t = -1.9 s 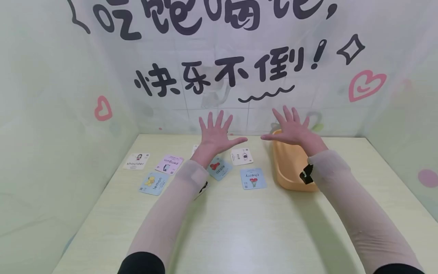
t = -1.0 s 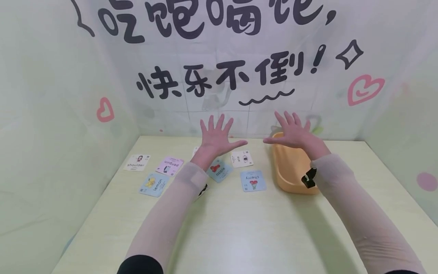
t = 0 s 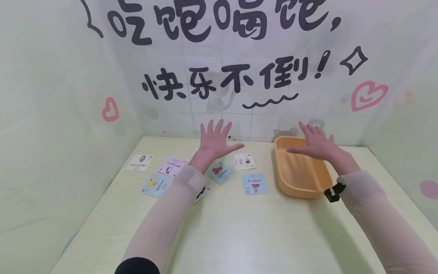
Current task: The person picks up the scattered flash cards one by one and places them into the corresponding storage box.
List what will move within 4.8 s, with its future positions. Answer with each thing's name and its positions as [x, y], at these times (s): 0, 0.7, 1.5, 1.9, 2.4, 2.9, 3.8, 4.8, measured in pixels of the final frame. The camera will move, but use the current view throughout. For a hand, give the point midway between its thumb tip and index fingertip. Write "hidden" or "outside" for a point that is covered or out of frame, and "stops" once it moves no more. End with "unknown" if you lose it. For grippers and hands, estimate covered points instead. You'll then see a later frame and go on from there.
white eye flash card: [244, 161] [244, 161] [244, 161] [244, 161] [244, 161] [244, 161] [246, 161] [248, 150]
orange plastic storage box: [302, 167] [302, 167] [302, 167] [302, 167] [302, 167] [302, 167] hidden [288, 158]
right hand: [287, 136] [306, 149] [309, 167] [303, 169] [298, 166] [296, 166] unknown

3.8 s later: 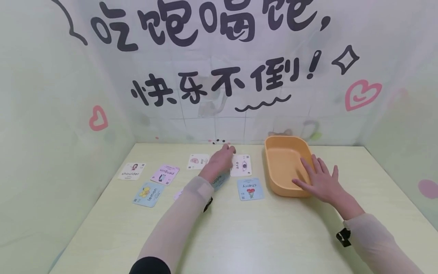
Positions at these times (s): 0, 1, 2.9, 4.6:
white eye flash card: [240, 165] [241, 154] [264, 156] [273, 170]
left hand: [227, 158] [227, 150] [252, 151] [243, 168]

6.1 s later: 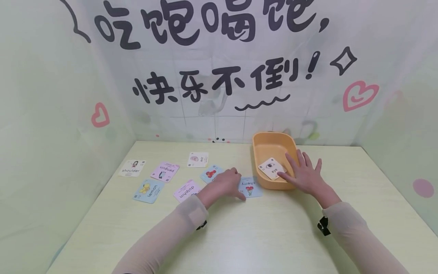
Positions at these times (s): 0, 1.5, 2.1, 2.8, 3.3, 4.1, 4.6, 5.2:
blue cherry flash card: [249, 187] [247, 179] [243, 168] [251, 159] [261, 161] [267, 162] [266, 168] [271, 171]
left hand: [236, 189] [234, 178] [230, 166] [238, 160] [249, 161] [255, 161] [255, 163] [252, 163]

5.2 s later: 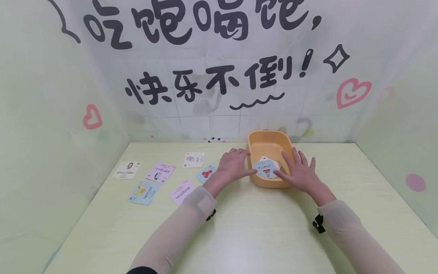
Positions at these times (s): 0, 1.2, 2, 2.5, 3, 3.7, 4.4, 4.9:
left hand: [247, 162] [234, 165] [218, 168] [204, 172] [192, 179] [178, 188] [177, 191] [180, 191]

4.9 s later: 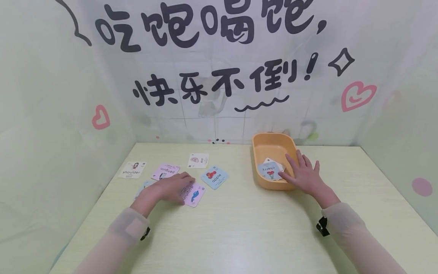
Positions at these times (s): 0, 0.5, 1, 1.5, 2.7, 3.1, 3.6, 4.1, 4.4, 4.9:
pink dolphin flash card: [192, 194] [191, 193] [192, 193] [192, 193] [197, 182] [210, 173] [222, 169] [237, 164] [244, 162] [250, 161]
left hand: [184, 191] [180, 188] [179, 191] [180, 192] [185, 184] [195, 176] [209, 171] [223, 166] [230, 164] [236, 163]

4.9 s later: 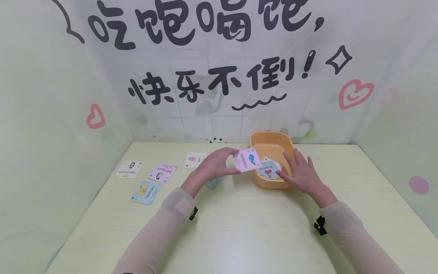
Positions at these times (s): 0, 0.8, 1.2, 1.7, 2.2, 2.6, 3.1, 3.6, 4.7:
pink dolphin flash card: [247, 160] [260, 159] [265, 160] [268, 162] [268, 170] stops
left hand: [233, 162] [246, 161] [251, 162] [255, 163] [256, 162] [250, 162] [243, 161] [231, 160] [204, 170]

